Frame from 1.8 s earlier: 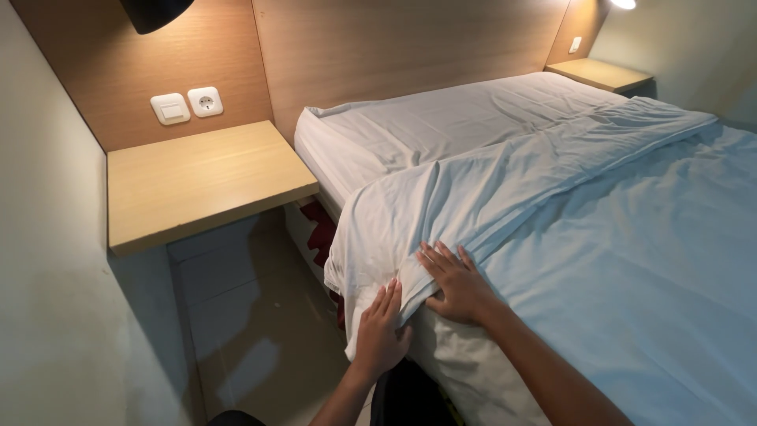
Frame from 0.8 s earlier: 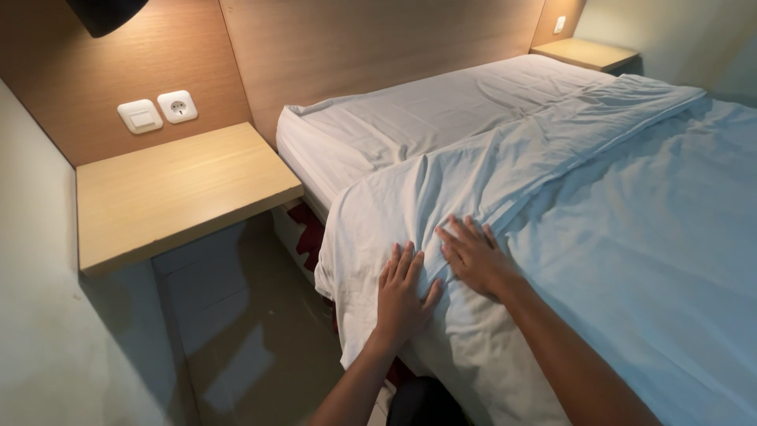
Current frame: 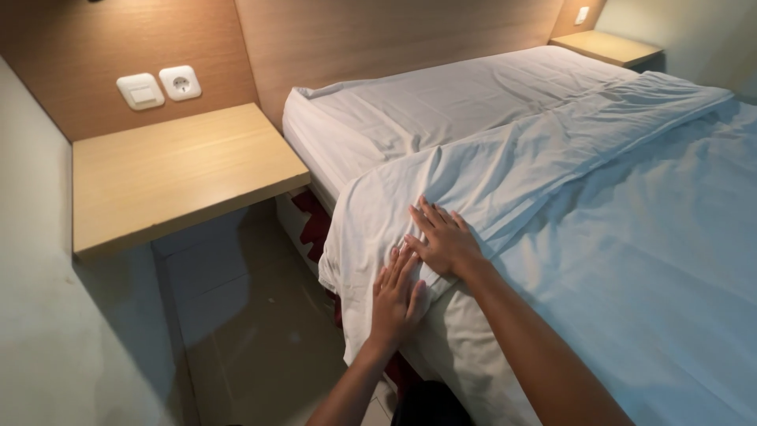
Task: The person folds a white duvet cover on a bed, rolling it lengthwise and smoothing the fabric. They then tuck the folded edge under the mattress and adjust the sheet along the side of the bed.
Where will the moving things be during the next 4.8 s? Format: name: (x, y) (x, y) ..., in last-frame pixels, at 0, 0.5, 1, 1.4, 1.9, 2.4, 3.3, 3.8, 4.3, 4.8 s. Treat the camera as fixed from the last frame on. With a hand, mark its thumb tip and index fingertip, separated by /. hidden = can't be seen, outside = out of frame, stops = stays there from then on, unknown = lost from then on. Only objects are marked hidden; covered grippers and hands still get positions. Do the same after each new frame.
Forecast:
white duvet: (568, 225) (541, 226) (530, 222) (532, 222) (534, 221) (531, 221) (528, 221) stops
left hand: (422, 285)/(415, 254) (379, 246)/(365, 223) (351, 233)/(337, 214) (355, 232)/(347, 220) (328, 235)/(327, 232) (340, 246)/(331, 233) (339, 259)/(332, 248) (327, 267)/(318, 252) (313, 271)/(311, 262) (350, 249)/(338, 232)
right hand: (409, 239)/(414, 206) (388, 234)/(393, 200) stops

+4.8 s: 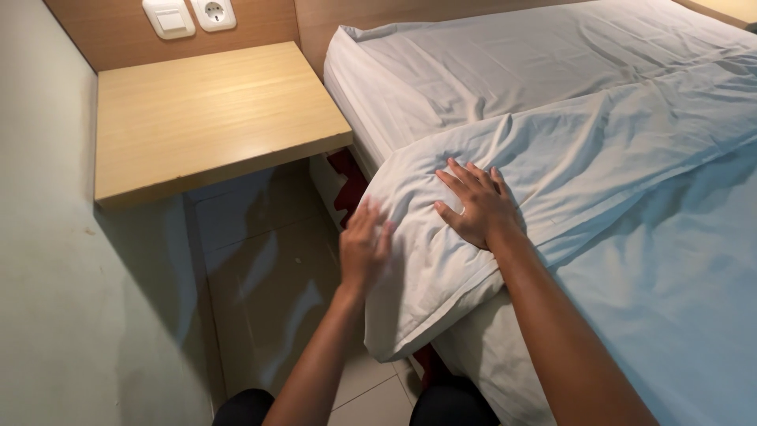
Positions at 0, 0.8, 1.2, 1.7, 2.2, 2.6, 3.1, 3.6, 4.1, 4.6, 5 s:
white duvet: (603, 221) (611, 227) (615, 233) (646, 247) (653, 247) (653, 253) (657, 251) (646, 245) (648, 249) (663, 251) (672, 258)
left hand: (391, 224)/(379, 203) (478, 321)/(451, 248) (449, 294)/(442, 245) (441, 293)/(443, 248) (417, 324)/(426, 282) (435, 302)/(422, 253) (401, 322)/(405, 281) (390, 318)/(386, 288) (447, 300)/(432, 249) (441, 298)/(449, 243) (492, 282)/(471, 233)
right hand: (436, 206)/(440, 171) (439, 209)/(443, 173) (440, 206)/(446, 173) (475, 311)/(444, 242) (476, 291)/(442, 240) (467, 279)/(441, 236) (475, 280)/(440, 237) (476, 278)/(444, 239) (469, 282)/(443, 232) (450, 276)/(447, 235) (481, 234)/(490, 236)

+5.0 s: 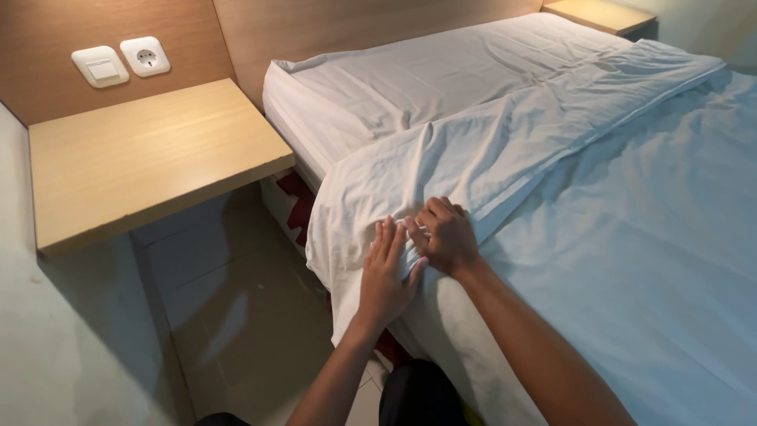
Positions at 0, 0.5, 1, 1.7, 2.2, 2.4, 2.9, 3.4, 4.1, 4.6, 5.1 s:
white duvet: (554, 219) (563, 218) (563, 212) (566, 214) (568, 211) (568, 211) (576, 207) (578, 201) (589, 198) (589, 200) (582, 196)
left hand: (425, 264)/(401, 225) (416, 259)/(405, 228) (409, 261)/(410, 233) (445, 241)/(444, 206) (449, 228)/(445, 203) (449, 228)/(445, 204) (454, 234)/(459, 207) (464, 226)/(459, 196) (467, 227)/(469, 195) (468, 232)/(469, 196) (467, 229)/(474, 200)
right hand: (409, 224)/(419, 225) (404, 225)/(424, 233) (444, 244)/(428, 223) (457, 240)/(449, 208) (466, 230)/(456, 205) (467, 229)/(456, 204) (480, 221)/(466, 197) (478, 217)/(469, 186) (499, 202)/(488, 172) (490, 204)/(486, 177) (477, 210)/(469, 180)

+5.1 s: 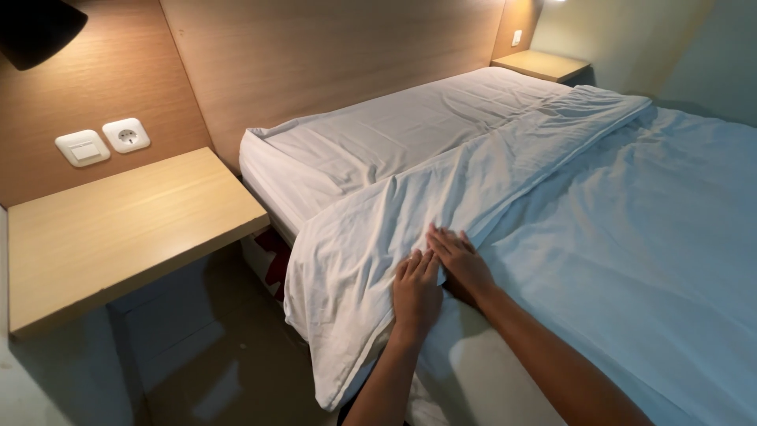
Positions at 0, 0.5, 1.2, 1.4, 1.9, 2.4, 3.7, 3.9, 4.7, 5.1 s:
white duvet: (538, 243) (540, 245) (531, 227) (526, 197) (524, 165) (505, 175) (598, 123) (585, 119) (539, 136) (529, 154)
left hand: (432, 282)/(435, 253) (402, 294)/(407, 263) (413, 239)/(400, 221) (409, 233)/(397, 212) (398, 211)/(390, 188) (390, 215)/(384, 196) (374, 145)/(378, 137) (376, 134)/(383, 125) (400, 137)/(428, 126) (389, 134)/(414, 130)
right hand: (442, 260)/(431, 231) (446, 262)/(429, 237) (443, 261)/(434, 222) (444, 252)/(439, 214) (434, 233)/(432, 200) (425, 230)/(423, 207) (479, 191)/(480, 162) (486, 174)/(493, 146) (459, 170)/(453, 146) (462, 193)/(457, 164)

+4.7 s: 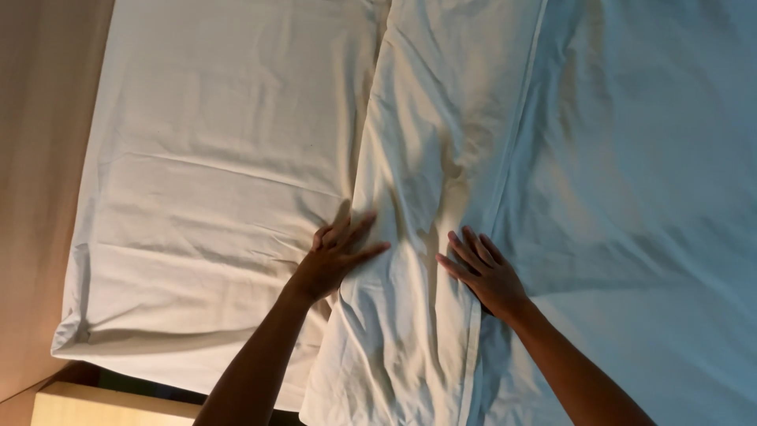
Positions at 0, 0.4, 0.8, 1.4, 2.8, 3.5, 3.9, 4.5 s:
white duvet: (562, 213) (554, 236) (550, 255) (523, 260) (510, 299) (531, 294) (539, 300) (518, 298)
left hand: (349, 267)/(384, 244) (328, 268)/(363, 250) (328, 327)/(357, 310) (331, 378)/(351, 356) (343, 422)/(320, 415) (510, 395)/(478, 382) (483, 406)/(473, 388) (489, 425)/(467, 420)
right hand: (463, 272)/(440, 253) (481, 292)/(451, 258) (484, 328)/(445, 319) (484, 363)/(446, 360) (480, 347)/(462, 343) (484, 359)/(471, 338) (490, 370)/(458, 364) (490, 396)/(442, 390)

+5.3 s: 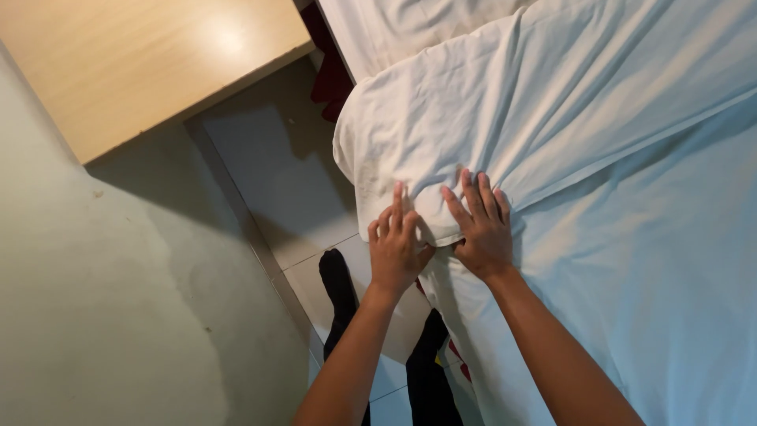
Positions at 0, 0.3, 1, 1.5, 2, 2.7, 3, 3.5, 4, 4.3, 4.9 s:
white duvet: (585, 172) (584, 175) (602, 182) (619, 185) (664, 192) stops
left hand: (429, 249)/(417, 218) (409, 218)/(414, 221) (430, 223)/(435, 188) (424, 218)/(433, 184) (448, 261)/(441, 209) outside outside outside unknown
right hand: (464, 226)/(444, 189) (467, 223)/(444, 190) (460, 224)/(453, 188) (506, 204)/(512, 153) (511, 238)/(525, 192) outside outside outside unknown

